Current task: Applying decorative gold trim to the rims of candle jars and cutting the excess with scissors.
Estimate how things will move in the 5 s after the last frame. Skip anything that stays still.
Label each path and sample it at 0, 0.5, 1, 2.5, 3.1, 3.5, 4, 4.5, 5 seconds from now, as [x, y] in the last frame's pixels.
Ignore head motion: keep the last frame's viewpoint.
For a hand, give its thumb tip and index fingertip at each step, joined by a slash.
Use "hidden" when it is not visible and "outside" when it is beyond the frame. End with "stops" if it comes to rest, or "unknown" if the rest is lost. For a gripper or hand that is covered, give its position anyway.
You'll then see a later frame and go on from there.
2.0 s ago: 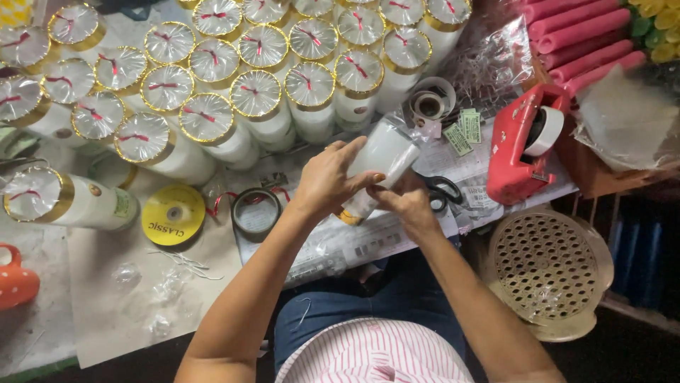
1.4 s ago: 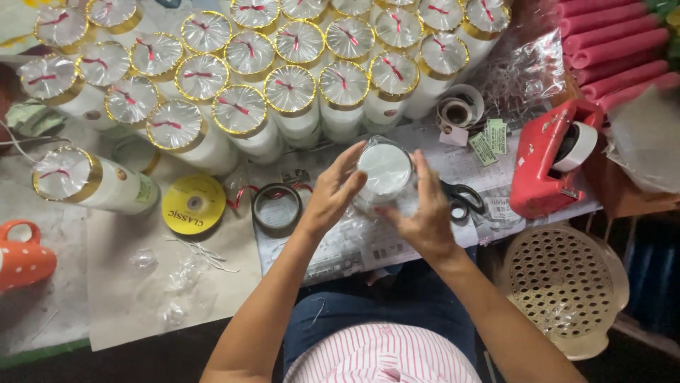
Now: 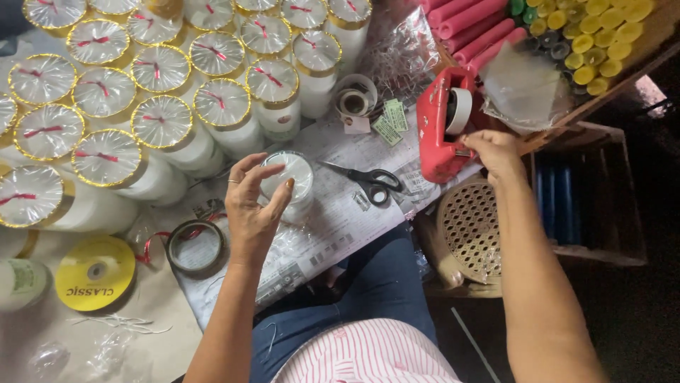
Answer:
white candle jar with gold rim in clear plastic wrap: [288, 185] [289, 186] [284, 185] [286, 186] [285, 190] [281, 191] [296, 187] [332, 214] [290, 192]
small piece of clear tape: hidden hidden hidden [471, 154] [348, 188] [280, 178] hidden hidden hidden
left hand: [293, 181]/[283, 167] [292, 179]/[280, 171] [283, 178]/[278, 173] [278, 183]/[278, 177] [275, 182]/[273, 173] [256, 211]/[249, 191] [275, 210]/[323, 210] [338, 209]/[325, 189] [303, 222]/[266, 166]
right hand: [463, 139]/[464, 138] [436, 182]/[438, 183] [298, 186]/[301, 177] [476, 158]/[476, 159] [360, 182]/[356, 181] [284, 188]/[286, 176] [257, 166]/[257, 165] [360, 183]/[346, 170] [353, 136]/[347, 136]

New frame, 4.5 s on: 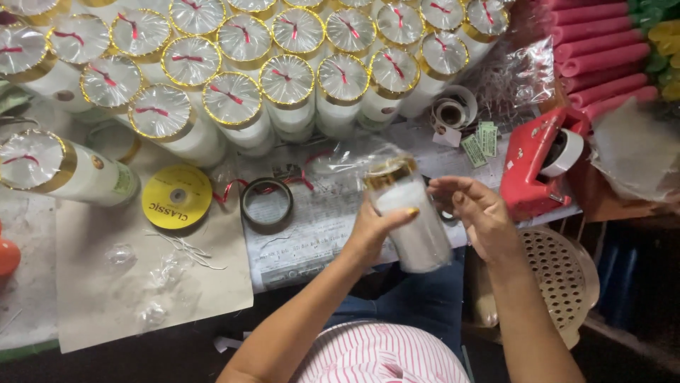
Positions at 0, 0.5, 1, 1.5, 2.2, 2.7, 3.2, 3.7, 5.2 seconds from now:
white candle jar with gold rim in clear plastic wrap: [408, 215] [387, 181] [385, 185] [384, 175] [383, 169] [383, 169] [383, 169] hidden [382, 198]
thin white string: hidden hidden hidden hidden hidden outside [506, 167] [474, 165] hidden
left hand: [418, 212]/[406, 188] [391, 214]/[370, 149] [395, 156]/[387, 160] [399, 185]/[381, 133] [291, 216]/[285, 198] [302, 216]/[297, 195] [511, 196]/[492, 156] [461, 179]/[456, 180] [395, 168]/[402, 167]
right hand: [453, 194]/[440, 177] [484, 147]/[479, 146] [359, 192]/[380, 163] [397, 177]/[390, 133] [503, 61]/[494, 61] [596, 3]/[584, 12] [510, 172]/[512, 193] [543, 197]/[493, 208] [379, 188]/[386, 187]

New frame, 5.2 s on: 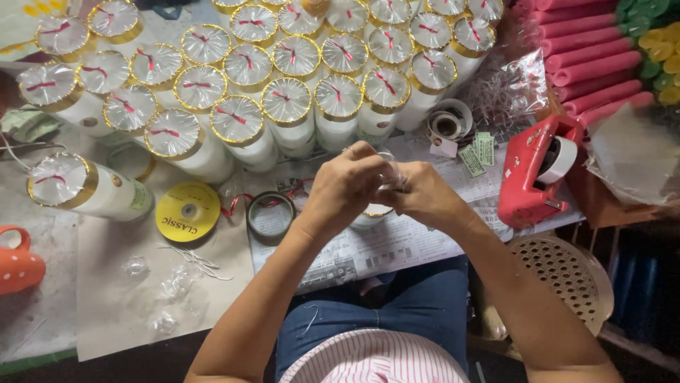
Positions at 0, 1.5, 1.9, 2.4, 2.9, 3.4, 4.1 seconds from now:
white candle jar with gold rim in clear plastic wrap: [374, 206] [378, 194] [382, 192] [382, 196] [383, 191] [461, 213] [385, 201]
thin white string: hidden [390, 173] [399, 174] [371, 154] [398, 191] [396, 190] [393, 189]
left hand: [386, 178]/[392, 176] [389, 181]/[388, 186] [389, 182]/[388, 190] [384, 181]/[382, 190] [381, 177]/[384, 185] [460, 203]/[471, 200] [379, 191]/[389, 199]
right hand: [372, 197]/[379, 196] [388, 165]/[401, 191] [411, 169]/[407, 173] [389, 172]/[387, 172] [408, 192]/[405, 200] [397, 244]/[409, 268] [409, 188]/[400, 192]

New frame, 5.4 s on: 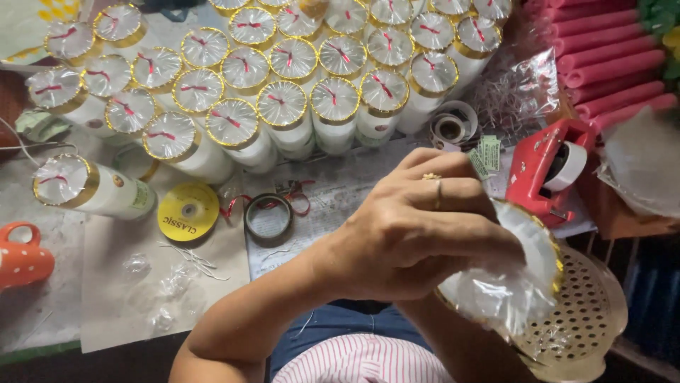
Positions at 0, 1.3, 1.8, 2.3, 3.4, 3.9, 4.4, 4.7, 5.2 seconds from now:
white candle jar with gold rim in clear plastic wrap: [499, 266] [366, 200] [352, 204] [364, 207] [344, 205] stops
thin white string: hidden [372, 217] [361, 221] [355, 228] [341, 190] [339, 189] [338, 188] [341, 189] [356, 194]
left hand: [485, 256]/[521, 257] [360, 181]/[362, 185] [351, 190]/[349, 194] [365, 188]/[352, 186] [339, 202]/[347, 200] [336, 190]/[341, 185] [332, 192]/[339, 191] [328, 200]/[334, 202] [342, 233]/[343, 233]
right hand: [414, 248]/[426, 254] [392, 205]/[385, 219] [377, 215]/[373, 227] [356, 246]/[354, 254] [334, 170]/[334, 180] [339, 175]/[339, 182] [338, 198]/[345, 194] [347, 172]/[353, 176] [364, 157]/[370, 161]

